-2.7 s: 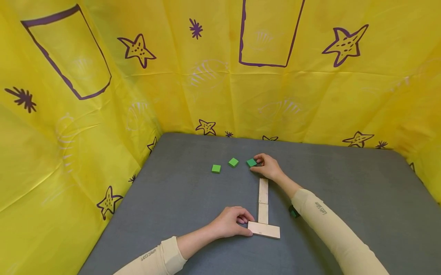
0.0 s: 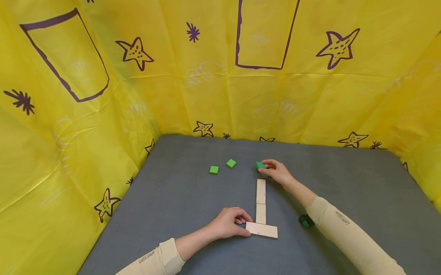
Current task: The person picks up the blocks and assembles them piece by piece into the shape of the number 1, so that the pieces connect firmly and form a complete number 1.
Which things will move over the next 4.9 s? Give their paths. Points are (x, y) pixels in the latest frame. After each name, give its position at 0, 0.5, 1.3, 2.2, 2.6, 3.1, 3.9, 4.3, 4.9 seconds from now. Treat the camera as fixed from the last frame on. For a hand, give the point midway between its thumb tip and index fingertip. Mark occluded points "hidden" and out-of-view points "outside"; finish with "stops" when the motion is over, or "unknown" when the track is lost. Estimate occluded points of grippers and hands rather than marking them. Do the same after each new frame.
dark green square block: (260, 165) (263, 167) (264, 171) (261, 173) stops

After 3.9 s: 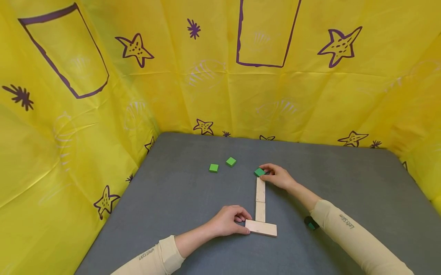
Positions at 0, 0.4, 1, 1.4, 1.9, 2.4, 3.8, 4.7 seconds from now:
left hand: (248, 229) (248, 229) (248, 227) (244, 208) (237, 181) (223, 167) (210, 160) (211, 166)

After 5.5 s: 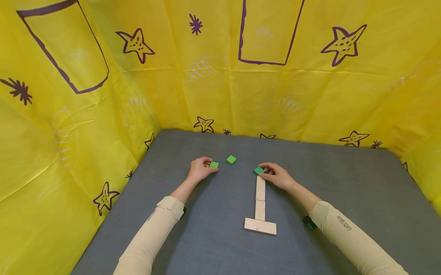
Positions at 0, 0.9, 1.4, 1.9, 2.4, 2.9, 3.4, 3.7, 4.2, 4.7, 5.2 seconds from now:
light green square block: (214, 165) (220, 163) (226, 163) (236, 165) (243, 166) (248, 170) (248, 173) stops
left hand: (212, 166) (218, 164) (224, 163) (233, 165) (241, 166) (247, 170) stops

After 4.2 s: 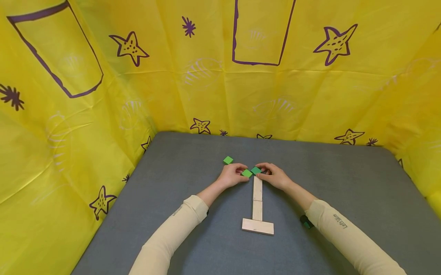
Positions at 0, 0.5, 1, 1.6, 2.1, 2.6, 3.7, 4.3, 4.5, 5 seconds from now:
left hand: (246, 175) (247, 174) (246, 172) (242, 165) (235, 160) (227, 158) stops

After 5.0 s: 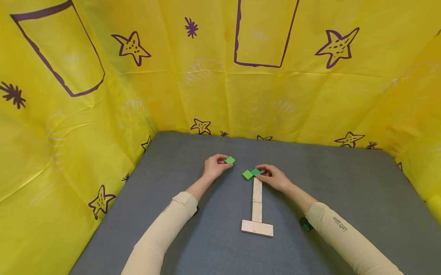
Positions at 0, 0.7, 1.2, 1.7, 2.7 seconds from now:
light green square block: (230, 160) (234, 162) (235, 166) (237, 172) hidden
left hand: (227, 162) (231, 163) (233, 168) (235, 174) unknown

